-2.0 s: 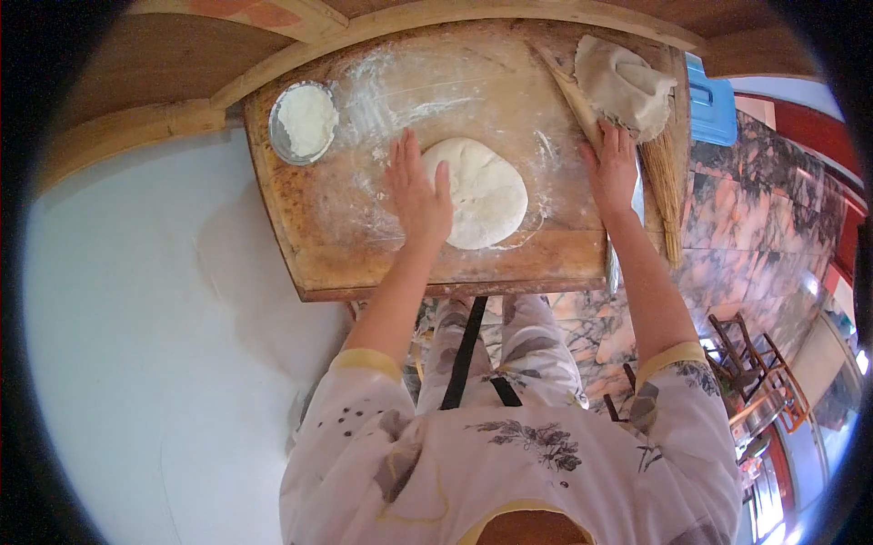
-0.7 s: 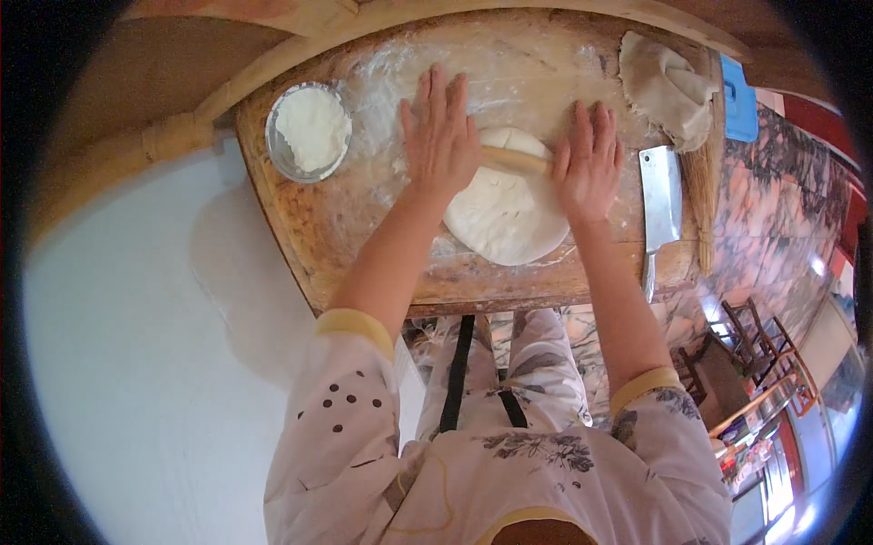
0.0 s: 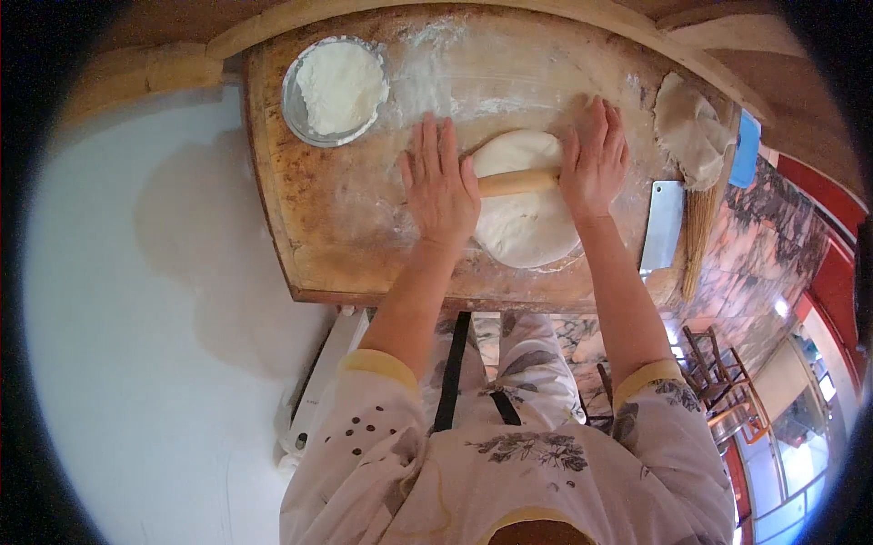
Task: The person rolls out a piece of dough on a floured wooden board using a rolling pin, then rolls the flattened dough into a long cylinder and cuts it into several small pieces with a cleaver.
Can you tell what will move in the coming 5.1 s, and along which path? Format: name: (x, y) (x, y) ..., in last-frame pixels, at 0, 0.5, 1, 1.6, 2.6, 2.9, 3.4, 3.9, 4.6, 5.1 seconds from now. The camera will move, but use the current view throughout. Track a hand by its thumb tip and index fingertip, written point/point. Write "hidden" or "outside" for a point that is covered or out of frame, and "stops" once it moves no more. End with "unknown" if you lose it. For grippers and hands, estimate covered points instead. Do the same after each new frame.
white dough: (525, 203) (529, 205) (528, 190) (522, 192) (508, 189) (503, 192) (511, 186) (468, 200) (492, 203) (479, 219)
tapered wooden rolling pin: (516, 183) (526, 191) (527, 162) (526, 210) (505, 165) (483, 158) (520, 211) (491, 285) (503, 220) (493, 212)
left hand: (467, 158)/(445, 121) (486, 180)/(460, 137) (483, 132)/(447, 95) (490, 209)/(459, 167) (454, 146)/(419, 111) (424, 147)/(373, 132) (475, 178)/(429, 152) (439, 218)/(430, 208) (467, 195)/(444, 150) (458, 178)/(439, 135)
right hand: (572, 131)/(598, 100) (574, 150)/(599, 120) (575, 103)/(602, 73) (575, 178)/(596, 141) (550, 132)/(572, 91) (512, 95)/(527, 46) (572, 221)/(568, 194) (560, 301)/(558, 285) (539, 230)/(565, 192) (540, 199)/(566, 164)

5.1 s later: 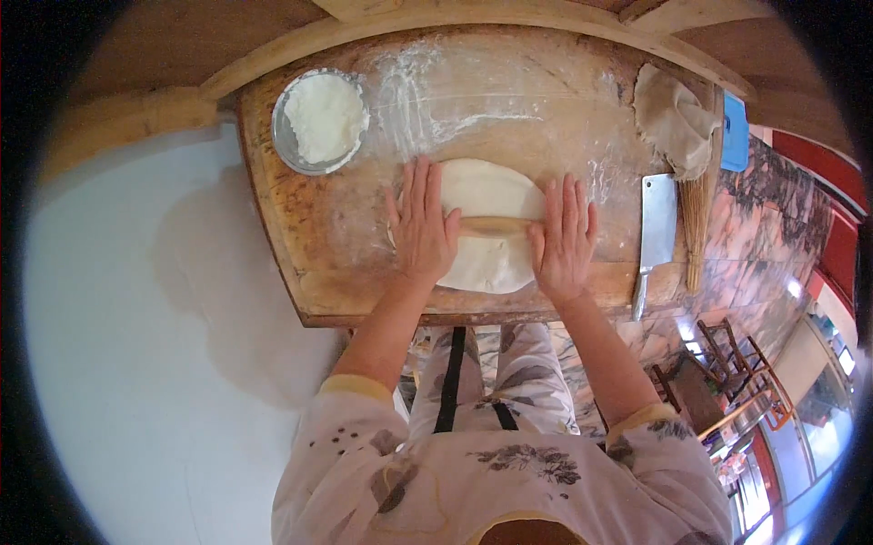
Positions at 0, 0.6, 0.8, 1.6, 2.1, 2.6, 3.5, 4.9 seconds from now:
white dough: (477, 234) (485, 220) (493, 214) (480, 211) (475, 211) (504, 210) (511, 213) (515, 208)
tapered wooden rolling pin: (491, 226) (513, 223) (535, 162) (488, 244) (560, 265) (537, 167) (517, 198) (525, 198)
left hand: (454, 196)/(430, 156) (488, 218)/(473, 162) (516, 115)/(495, 60) (456, 251)/(447, 198) (416, 237)/(398, 226) (508, 278)/(500, 260) (472, 185)/(444, 139) (496, 195)/(493, 135)
right hand: (537, 209)/(559, 171) (565, 234)/(597, 206) (593, 151)/(623, 128) (540, 271)/(554, 236) (558, 322)/(566, 312) (593, 217)/(602, 193) (566, 183)/(596, 148) (572, 215)/(601, 189)

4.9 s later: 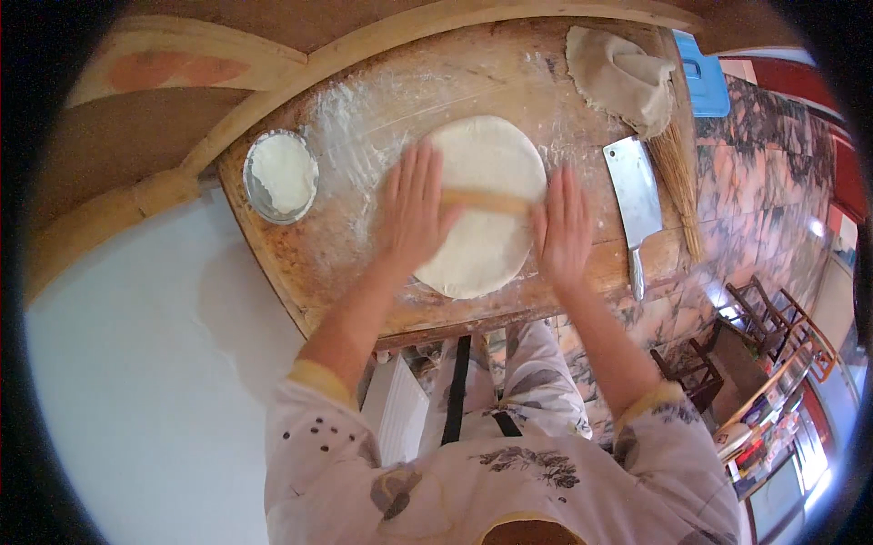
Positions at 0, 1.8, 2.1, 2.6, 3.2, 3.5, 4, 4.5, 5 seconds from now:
white dough: (475, 214) (486, 214) (496, 207) (489, 194) (485, 176) (489, 188) (488, 196) (491, 200) (494, 202)
tapered wooden rolling pin: (483, 202) (517, 161) (523, 168) (495, 171) (487, 101) (495, 211) (501, 260) (513, 261) (465, 287)
left hand: (457, 205)/(434, 149) (504, 120)/(498, 68) (507, 115)/(498, 68) (448, 154)/(419, 114) (442, 64)/(411, 39) (470, 213)/(439, 165) (482, 290)/(462, 240) (500, 280)/(485, 230) (439, 275)/(425, 232)
right hand: (536, 207)/(559, 172) (552, 189)/(584, 156) (557, 195)/(582, 160) (528, 177)/(543, 120) (538, 69)/(553, 34) (557, 210)/(577, 169) (540, 270)/(567, 236) (560, 264)/(576, 234) (507, 316)/(529, 290)

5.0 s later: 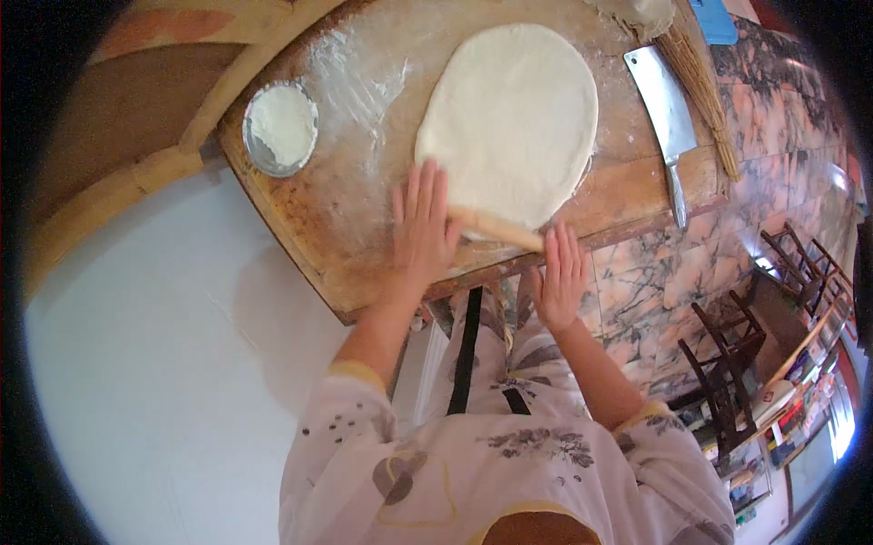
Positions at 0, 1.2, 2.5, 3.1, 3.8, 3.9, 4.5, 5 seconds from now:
white dough: (507, 129) (504, 138) (508, 131) (517, 127) (524, 129) (524, 129) (530, 127) (535, 106)
tapered wooden rolling pin: (488, 226) (487, 135) (509, 122) (515, 114) (551, 122) (548, 132) (535, 118) (552, 50)
steel cleaver: (664, 120) (664, 120) (664, 120) (664, 120) (660, 123) (654, 120) (671, 98) (671, 98)
left hand: (459, 217)/(438, 170) (458, 135)/(415, 101) (483, 73)/(432, 35) (509, 77)/(474, 27) (534, 73)/(520, 26) (509, 92)/(494, 47) (495, 113)/(488, 61) (516, 28)/outside
right hand: (538, 257)/(558, 224) (537, 107)/(547, 65) (542, 83)/(553, 37) (554, 119)/(575, 68) (637, 166)/(667, 142) (651, 183)/(670, 158) (586, 172)/(591, 133) (594, 78)/(615, 41)

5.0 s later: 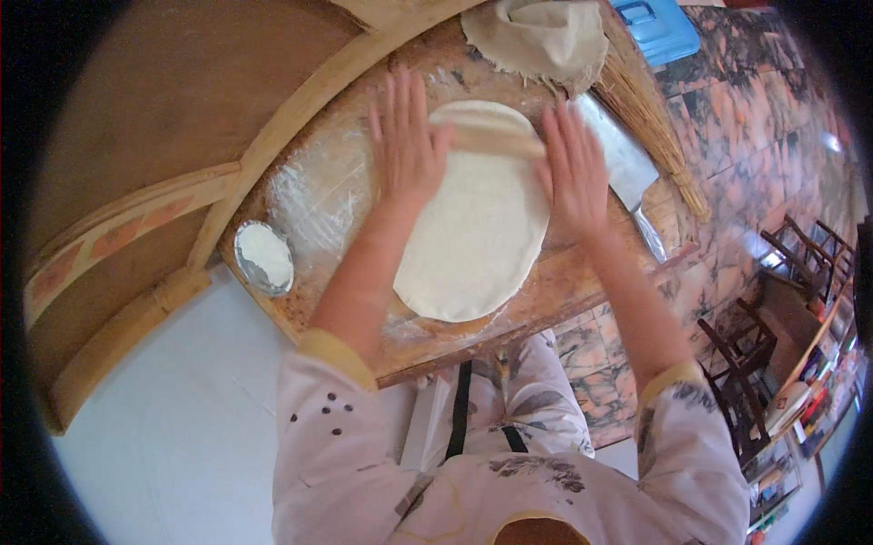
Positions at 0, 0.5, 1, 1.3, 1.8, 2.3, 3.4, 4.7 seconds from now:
white dough: (472, 213) (478, 215) (477, 212) (477, 211) (476, 209) (464, 223) (423, 267) (424, 253)
tapered wooden rolling pin: (486, 140) (515, 144) (511, 121) (508, 107) (503, 84) (471, 101) (359, 259) (429, 304)
left hand: (447, 122)/(417, 75) (498, 114)/(472, 64) (533, 113)/(541, 72) (565, 136)/(579, 85) (401, 275)/(387, 273) (434, 282)/(426, 278) (334, 282)/(304, 291) (418, 334)/(383, 333)
right hand: (535, 158)/(553, 110) (559, 192)/(576, 151) (563, 173)/(561, 151) (555, 195)/(554, 170) (565, 143)/(571, 122) (537, 141)/(537, 123) (346, 205)/(318, 173) (475, 251)/(435, 252)

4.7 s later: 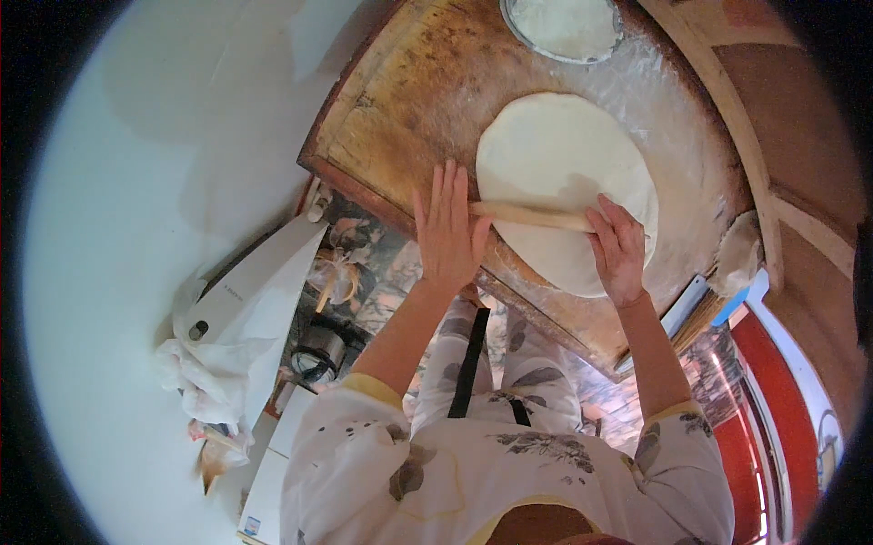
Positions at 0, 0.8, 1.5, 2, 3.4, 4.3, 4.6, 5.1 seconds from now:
white dough: (566, 191) (567, 189) (567, 200) (576, 195) (581, 189) (576, 172) (573, 214) (586, 217)
tapered wooden rolling pin: (529, 217) (529, 267) (535, 282) (556, 281) (640, 186) (617, 223) (590, 282) (638, 202)
left hand: (490, 217)/(460, 171) (499, 274)/(487, 224) (532, 245)/(547, 202) (547, 260)/(574, 228) (639, 144)/(642, 97) (637, 157)/(644, 129) (637, 237)/(647, 224) (626, 147)/(631, 101)
right hand: (588, 240)/(590, 211) (570, 295)/(582, 267) (549, 311)/(586, 294) (589, 312)/(617, 302) (671, 203)/(698, 189) (654, 272)/(664, 257) (627, 317)/(637, 301) (673, 215)/(704, 202)

